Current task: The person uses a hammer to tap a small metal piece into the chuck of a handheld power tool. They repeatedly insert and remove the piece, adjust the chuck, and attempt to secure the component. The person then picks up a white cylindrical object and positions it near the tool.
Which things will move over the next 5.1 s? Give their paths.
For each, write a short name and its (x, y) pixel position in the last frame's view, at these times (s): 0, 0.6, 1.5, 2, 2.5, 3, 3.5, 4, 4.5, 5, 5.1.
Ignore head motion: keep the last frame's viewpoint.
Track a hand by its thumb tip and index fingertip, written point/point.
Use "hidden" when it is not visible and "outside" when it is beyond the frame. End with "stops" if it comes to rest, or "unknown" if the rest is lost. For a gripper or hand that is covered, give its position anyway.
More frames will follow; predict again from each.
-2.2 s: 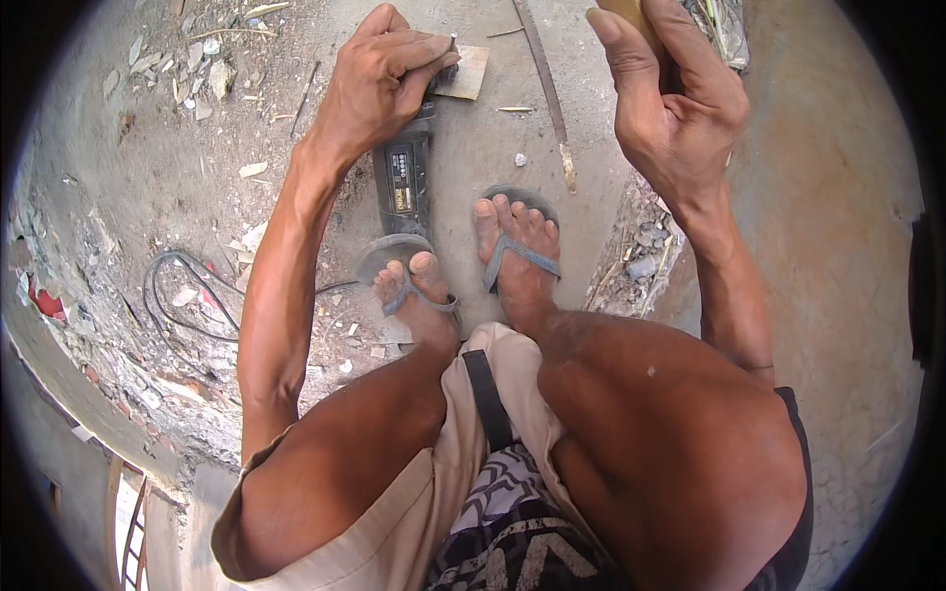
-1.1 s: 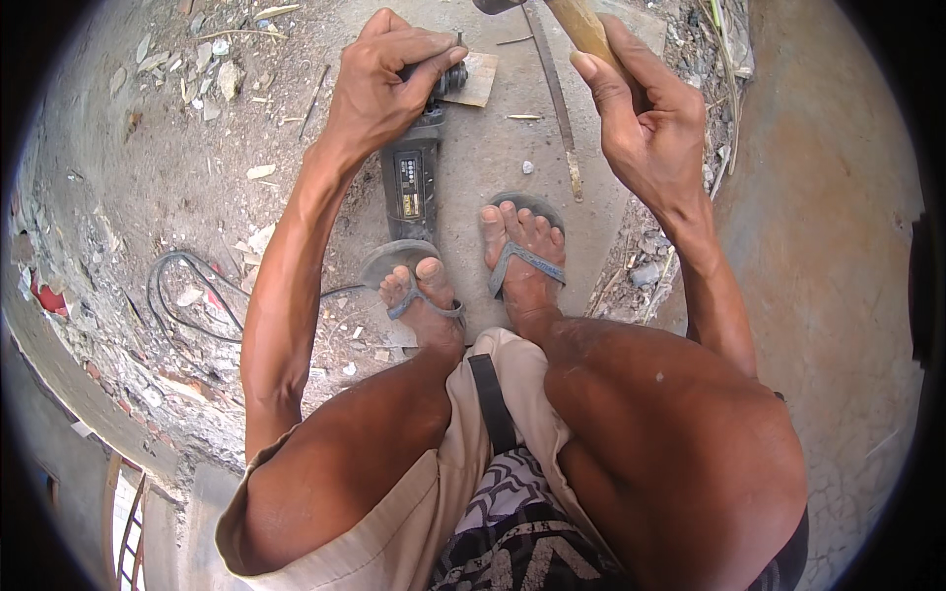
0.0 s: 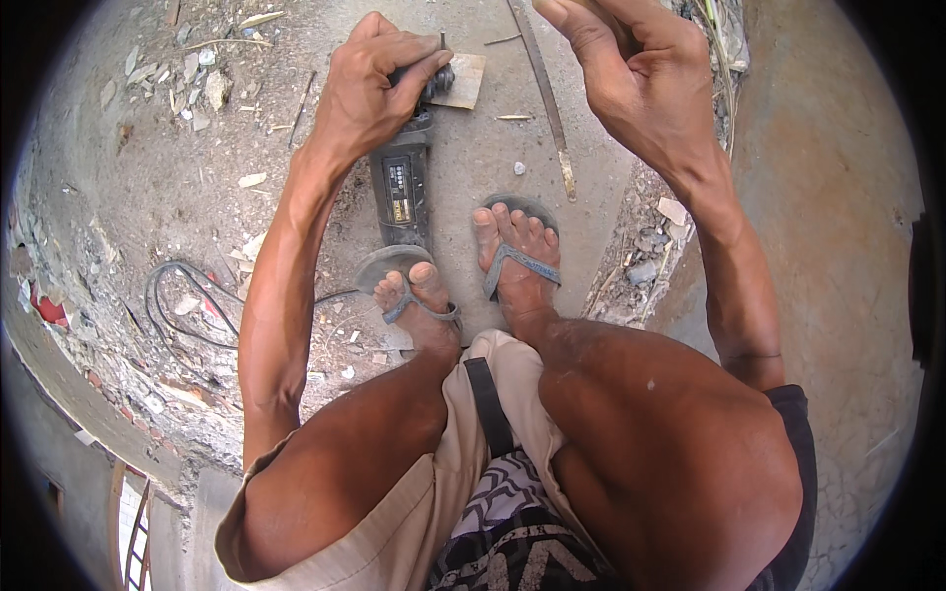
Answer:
ball-peen hammer with wooden handle: (599, 9) (536, 8) (566, 17) (605, 12) (547, 8) (541, 25) (602, 10) (587, 67) (596, 75) (608, 91) (608, 91)
short metal nail: (443, 41) (441, 46) (445, 45) (449, 41) (441, 48) (451, 45) (450, 40) (432, 27) (367, 40) (357, 37) (354, 35)
left hand: (441, 63)/(444, 51) (444, 66)/(448, 51) (442, 64)/(445, 52) (442, 64)/(447, 51) (438, 69)/(446, 55) (450, 65)/(451, 55) (453, 64)/(452, 57) (437, 45)/(427, 50) (383, 50)/(387, 62) (374, 44)/(381, 56) (370, 44)/(379, 55)
right hand: outside (554, 29)/outside (570, 42)/outside (569, 34)/outside (569, 20)/outside (558, 56)/(538, 7) (570, 23)/outside (586, 80)/(590, 52) (571, 86)/(587, 59) (449, 102)/(446, 62) (448, 103)/(445, 65)

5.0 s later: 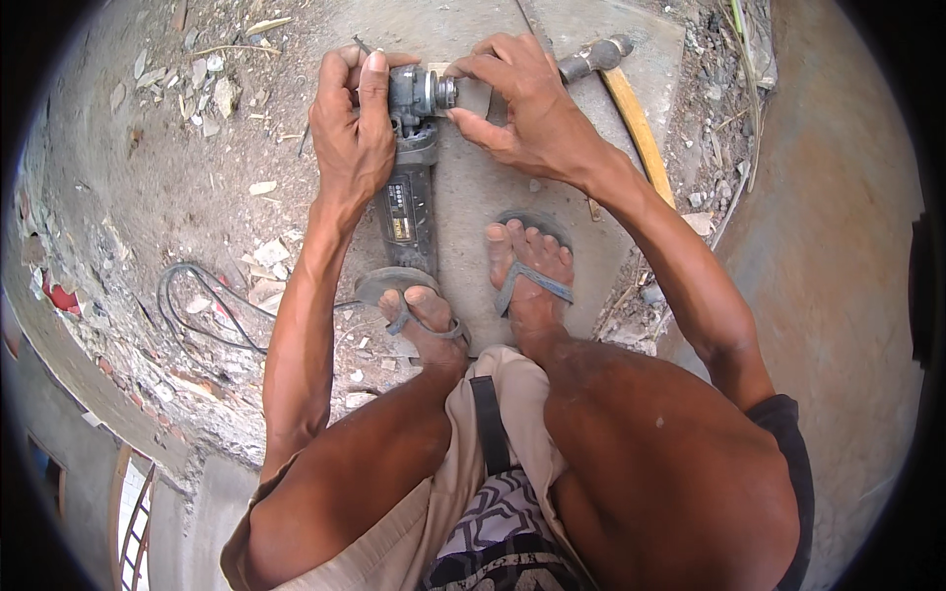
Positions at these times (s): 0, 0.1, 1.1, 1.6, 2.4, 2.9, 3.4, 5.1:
ball-peen hammer with wooden handle: (627, 106) (627, 106) (627, 106) (627, 106) (630, 109) (633, 105) (599, 90) (540, 91)
black angle grinder: (408, 177) (406, 178) (399, 184) (394, 187) (365, 194) (370, 188) (396, 208) (426, 203)
short metal nail: (362, 46) (360, 45) (267, 98) (346, 76) stops
left hand: (378, 55)/(387, 66) (374, 56)/(385, 66) (287, 97)/(303, 106) (430, 169)/(353, 83) (392, 155)/(309, 97) (416, 152)/(320, 100) (441, 188)/(362, 101) (478, 164)/(408, 100)
right hand: (459, 115)/(456, 73) (458, 117)/(456, 76) (448, 118)/(442, 75) (422, 130)/(418, 85) (616, 121)/(640, 99) (624, 115)/(632, 105) (591, 112)/(585, 78) (507, 108)/(522, 135)

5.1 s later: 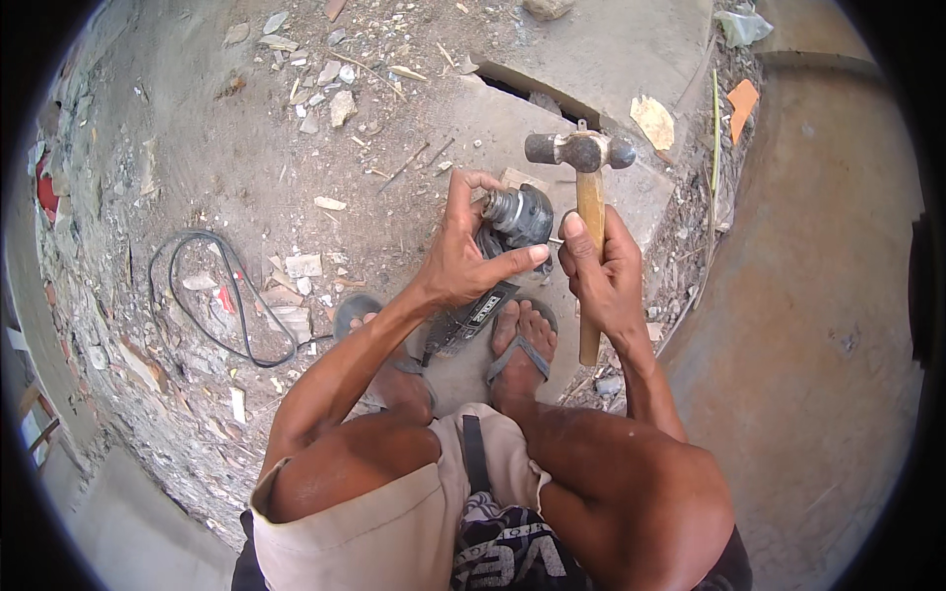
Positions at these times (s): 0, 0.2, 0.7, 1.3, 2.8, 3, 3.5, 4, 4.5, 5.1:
ball-peen hammer with wooden handle: (590, 214) (583, 212) (579, 205) (569, 196) (559, 198) (556, 195) (569, 196) (549, 207) stops
black angle grinder: (491, 266) (471, 240) (459, 236) (457, 239) (458, 245) stops
left hand: (539, 250)/(500, 188) (522, 220)/(466, 180) (501, 196)/(446, 153) (495, 189)/(471, 152) (484, 196)/(461, 171) (487, 198)/(462, 174) (482, 197)/(469, 166) stops
right hand: (573, 219)/(568, 239) (584, 206)/(570, 243) (573, 199)/(566, 239) (563, 192)/(549, 193) (548, 196)/(534, 178) (546, 194)/(533, 175) (563, 191)/(549, 173) (553, 198)/(541, 175) stops

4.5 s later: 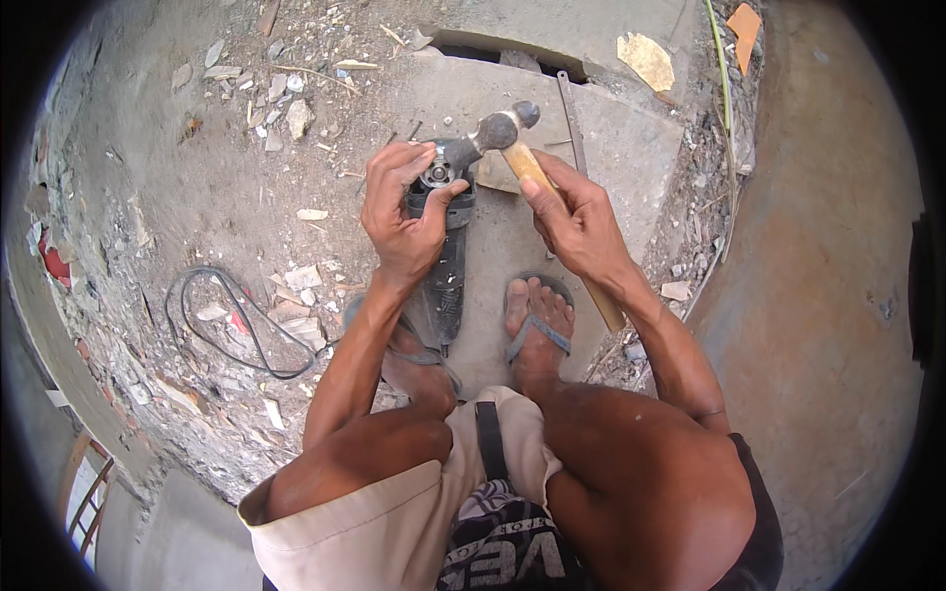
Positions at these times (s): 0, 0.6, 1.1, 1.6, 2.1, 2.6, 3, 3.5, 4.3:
ball-peen hammer with wooden handle: (535, 182) (532, 180) (550, 170) (571, 157) (533, 181) (523, 186) (555, 156) (537, 167) (557, 142)
right hand: (530, 170)/(519, 140) (536, 169)/(525, 140) (540, 167)/(524, 152) (549, 167)/(529, 151) (540, 169)/(527, 141) (517, 184)/(508, 153) (536, 163)/(523, 135) (528, 169)/(512, 150) (531, 157)/(518, 140)

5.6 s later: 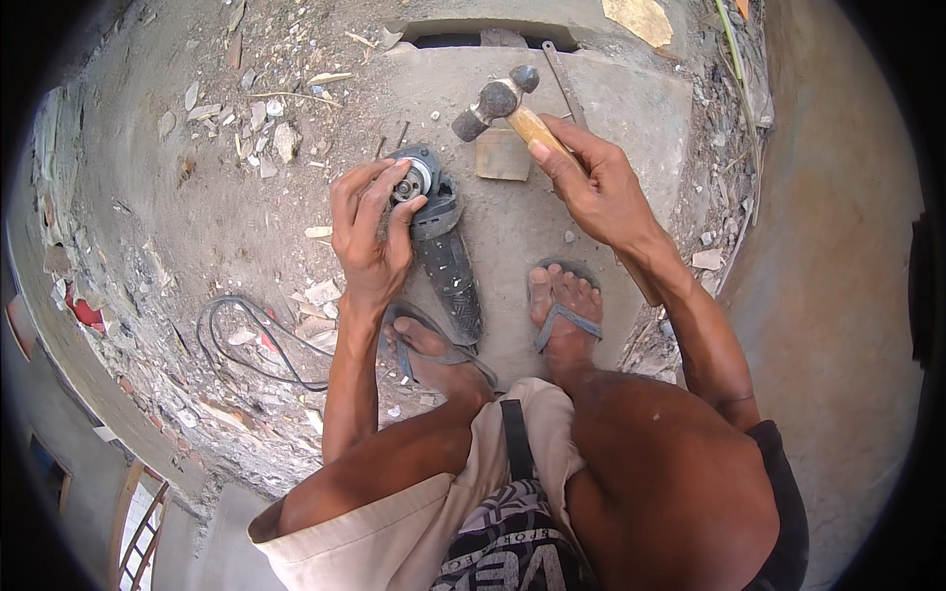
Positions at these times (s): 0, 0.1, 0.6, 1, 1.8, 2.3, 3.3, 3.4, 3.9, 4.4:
ball-peen hammer with wooden handle: (542, 146) (546, 148) (562, 141) (528, 161) (513, 167) (546, 117) (506, 165) (505, 165) (554, 114) (489, 171)
left hand: (411, 197)/(398, 164) (407, 196)/(398, 164) (400, 200)/(392, 171) (412, 199)/(396, 164) (404, 197)/(399, 164) (398, 199)/(387, 168) (396, 198)/(386, 168) (406, 199)/(383, 169) (398, 200)/(388, 168) (393, 204)/(381, 171)
right hand: (536, 149)/(529, 125) (540, 154)/(535, 130) (558, 149)/(554, 128) (525, 167)/(509, 147) (503, 175)/(492, 147) (515, 145)/(502, 132) (496, 173)/(488, 150) (495, 177)/(487, 154) (525, 129)/(511, 99) (490, 174)/(481, 144)

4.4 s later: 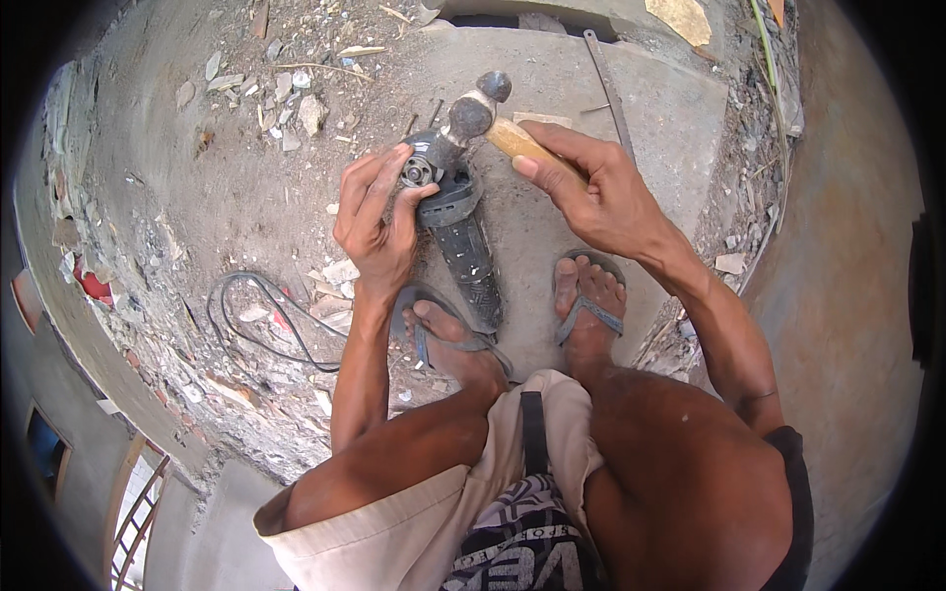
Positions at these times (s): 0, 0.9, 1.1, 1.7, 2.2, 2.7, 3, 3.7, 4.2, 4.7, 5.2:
ball-peen hammer with wooden handle: (529, 154) (525, 160) (570, 112) (561, 125) (575, 120) (562, 112) (553, 120) (543, 153) (538, 155) (605, 105) (525, 161)
right hand: (532, 157)/(521, 126) (526, 156)/(517, 126) (546, 132)/(532, 112) (550, 142)/(540, 121) (559, 126)/(546, 99) (548, 131)/(534, 109) (545, 137)/(530, 113) (537, 160)/(524, 134) (539, 158)/(529, 131) (556, 135)/(547, 115) (527, 164)/(513, 130)

